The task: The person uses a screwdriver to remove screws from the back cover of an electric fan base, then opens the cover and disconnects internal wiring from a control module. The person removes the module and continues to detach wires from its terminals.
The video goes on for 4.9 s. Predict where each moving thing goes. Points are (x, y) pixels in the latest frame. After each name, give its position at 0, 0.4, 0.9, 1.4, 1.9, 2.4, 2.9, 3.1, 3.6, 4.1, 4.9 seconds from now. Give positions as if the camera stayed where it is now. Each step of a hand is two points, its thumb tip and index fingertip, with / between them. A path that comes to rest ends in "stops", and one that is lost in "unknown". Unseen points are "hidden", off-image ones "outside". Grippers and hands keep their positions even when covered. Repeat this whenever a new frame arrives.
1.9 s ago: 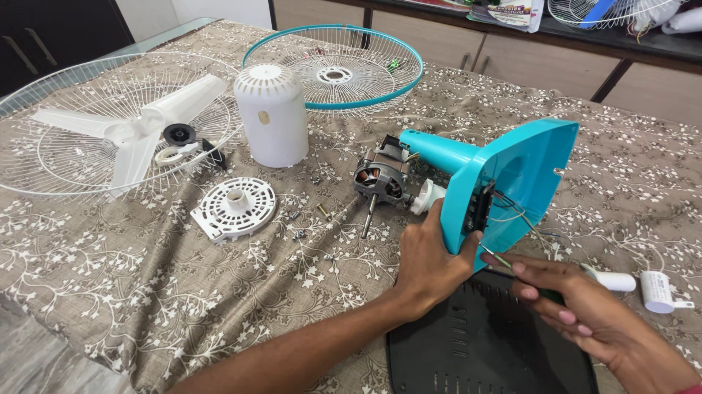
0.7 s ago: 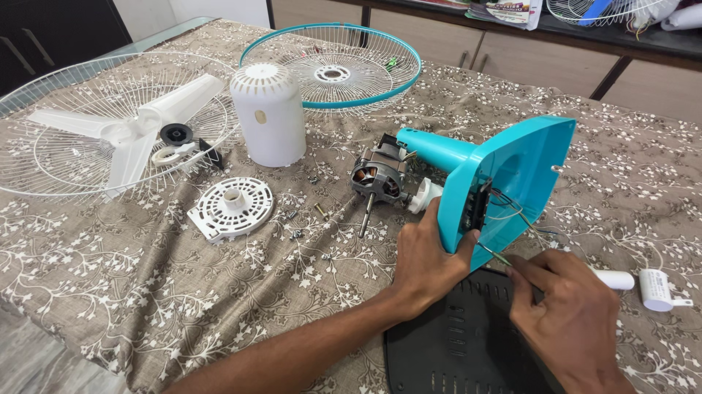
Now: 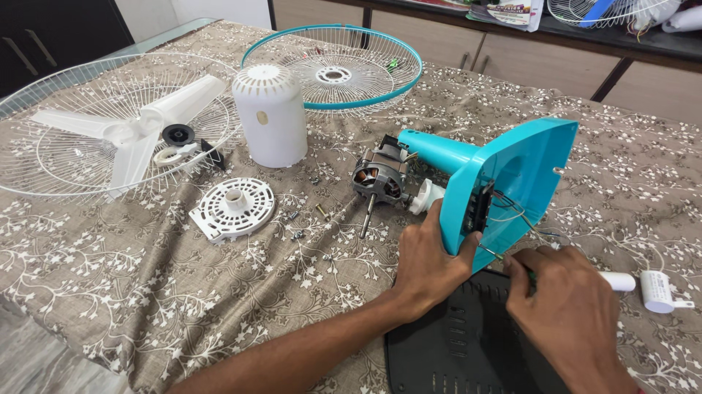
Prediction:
left hand: (478, 236)/(457, 216) (478, 236)/(457, 214) (479, 237)/(456, 216) (479, 235)/(458, 212) (482, 233)/(457, 215) (484, 228)/(463, 220) (475, 233)/(458, 219) (474, 234)/(458, 219) (466, 240)/(457, 221) (465, 241)/(454, 225) (473, 247)/(433, 189)
right hand: (516, 269)/(519, 259) (512, 270)/(516, 257) (515, 267)/(519, 254) (488, 251)/(496, 255) (483, 251)/(492, 247) (487, 254)/(492, 243) (486, 250)/(491, 241) (488, 254)/(493, 246) (484, 250)/(492, 245) (488, 269)/(484, 255) (485, 248)/(491, 245)

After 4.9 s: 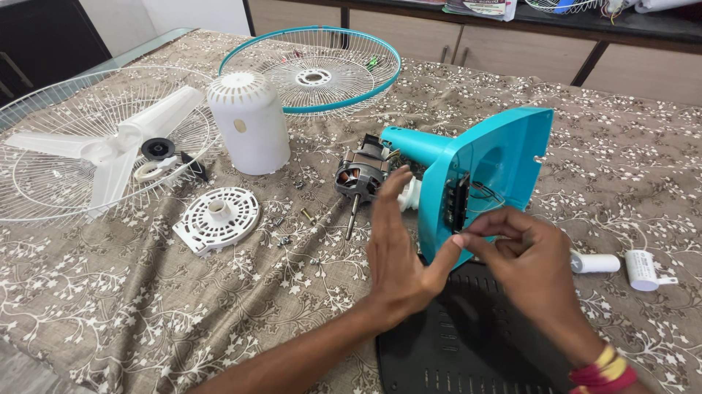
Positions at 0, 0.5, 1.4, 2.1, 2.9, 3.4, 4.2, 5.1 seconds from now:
black switch module: (457, 202) (457, 202) (457, 202) (457, 197) (453, 232) (453, 249) (445, 251) (442, 243)
small metal screw: (458, 233) (468, 223) (317, 238) (316, 267) stops
bundle of thin coloured wires: (485, 195) (485, 195) (485, 195) (478, 194) (470, 193) (467, 193) stops
left hand: (449, 238)/(406, 183) (462, 226)/(457, 225) (309, 246)/(313, 240) (450, 223)/(415, 158) (414, 196)/(385, 152) (451, 249)/(442, 214) (440, 245)/(440, 217) (439, 238)/(437, 210)
right hand: (465, 238)/(471, 234) (479, 224)/(475, 223) (450, 367)/(448, 343) (446, 213)/(469, 182) (436, 244)/(462, 231) (456, 212)/(460, 236) (454, 230)/(453, 233) (462, 227)/(460, 215)

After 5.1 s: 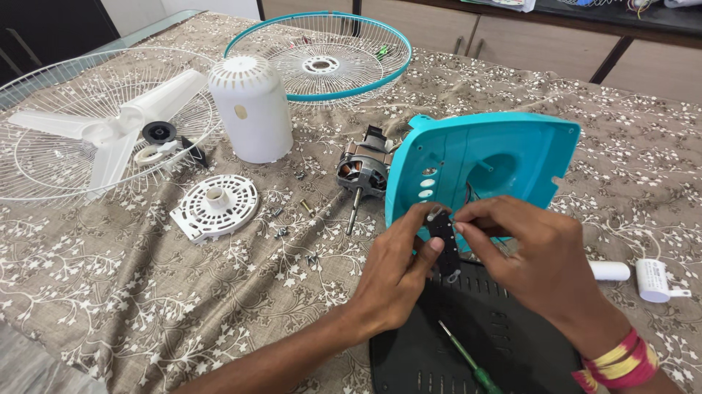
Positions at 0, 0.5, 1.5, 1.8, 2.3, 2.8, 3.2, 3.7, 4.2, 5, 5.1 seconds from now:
black switch module: (444, 244) (446, 244) (447, 244) (447, 245) (448, 246) (457, 254) (454, 261) (457, 266) stops
bundle of thin coloured wires: (472, 195) (471, 195) (472, 190) (475, 195) (482, 210) stops
left hand: (442, 238)/(442, 209) (445, 244)/(445, 210) (442, 244)/(444, 213) (442, 247)/(447, 216) (445, 250)/(451, 215) (452, 249)/(449, 219) (445, 256)/(450, 229) (447, 258)/(449, 232) (448, 262)/(459, 245) (449, 258)/(456, 237) (452, 258)/(456, 236)
right hand: (466, 228)/(465, 215) (468, 226)/(467, 215) (465, 232)/(461, 217) (468, 230)/(463, 222) (502, 201)/(494, 205) (499, 204)/(498, 196) (483, 259)/(473, 234) (476, 257)/(473, 249) (478, 251)/(475, 260) (480, 261)/(483, 250) (482, 265)/(486, 254)

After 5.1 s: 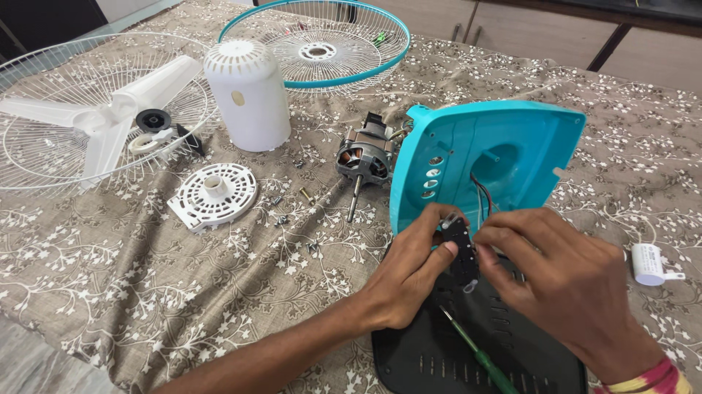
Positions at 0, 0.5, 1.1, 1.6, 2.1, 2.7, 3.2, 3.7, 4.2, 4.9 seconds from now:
left hand: (454, 243)/(458, 221) (457, 243)/(459, 222) (451, 237)/(452, 214) (455, 244)/(456, 220) (455, 242)/(454, 221) (448, 243)/(463, 219) (458, 237)/(465, 219) (453, 234)/(462, 222) (461, 238)/(470, 210) (463, 243)/(470, 221)
right hand: (484, 249)/(488, 238) (482, 250)/(496, 238) (485, 248)/(482, 225) (488, 246)/(485, 236) (488, 234)/(479, 242) (484, 246)/(479, 236) (486, 234)/(478, 234) (488, 235)/(489, 224) (491, 245)/(496, 232) (495, 255)/(501, 241)

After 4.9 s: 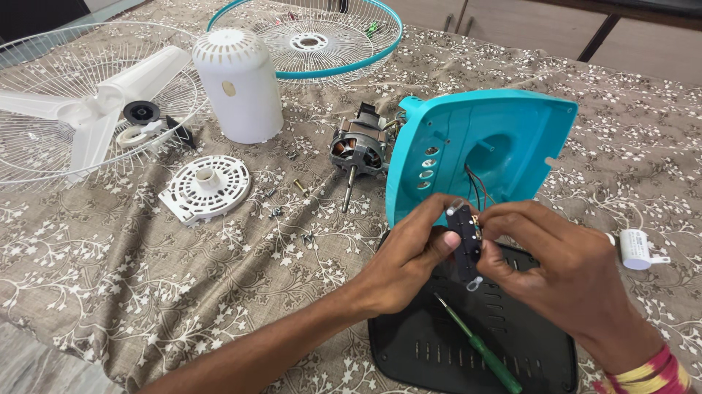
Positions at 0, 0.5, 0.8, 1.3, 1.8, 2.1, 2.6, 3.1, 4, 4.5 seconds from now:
black switch module: (465, 244) (463, 243) (466, 242) (465, 246) (465, 247) (465, 242) (471, 241) (466, 238) (471, 235) (451, 233)
left hand: (457, 230)/(463, 208) (456, 230)/(463, 201) (460, 233)/(464, 205) (457, 238)/(462, 210) (458, 242)/(463, 211) (458, 249)/(468, 214) (468, 265)/(491, 239) (472, 263)/(491, 253) (446, 257)/(477, 218) (445, 225)/(450, 199)
right hand: (488, 241)/(494, 227) (490, 236)/(489, 226) (490, 236)/(491, 228) (484, 241)/(488, 222) (488, 241)/(492, 230) (489, 251)/(488, 236) (503, 238)/(503, 240) (500, 242)/(487, 244) (496, 226)/(474, 231) (480, 229)/(480, 221)

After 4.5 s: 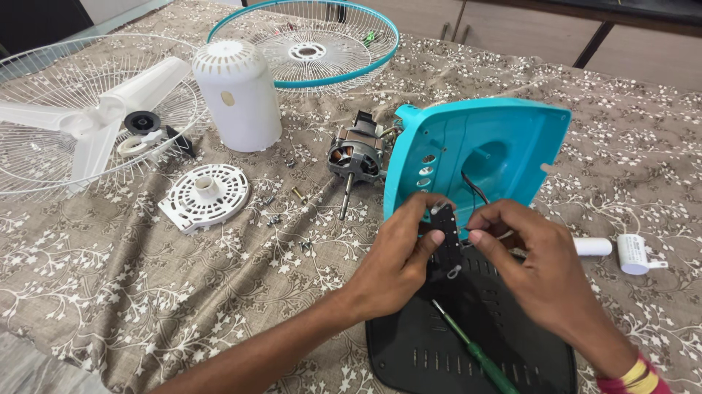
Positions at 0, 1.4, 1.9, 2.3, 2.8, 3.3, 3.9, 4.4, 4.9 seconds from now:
left hand: (440, 232)/(445, 206) (436, 235)/(451, 229) (438, 230)/(453, 221) (437, 224)/(443, 210) (437, 225)/(454, 213) (432, 221)/(448, 211) (429, 219)/(446, 215) (431, 224)/(445, 214) (434, 228)/(448, 213)
right hand: (475, 236)/(475, 228) (468, 236)/(471, 232) (502, 221)/(496, 206) (475, 260)/(473, 245) (473, 257)/(471, 247) (474, 251)/(467, 239) (481, 255)/(476, 246) (478, 246)/(477, 240) (468, 252)/(461, 255)

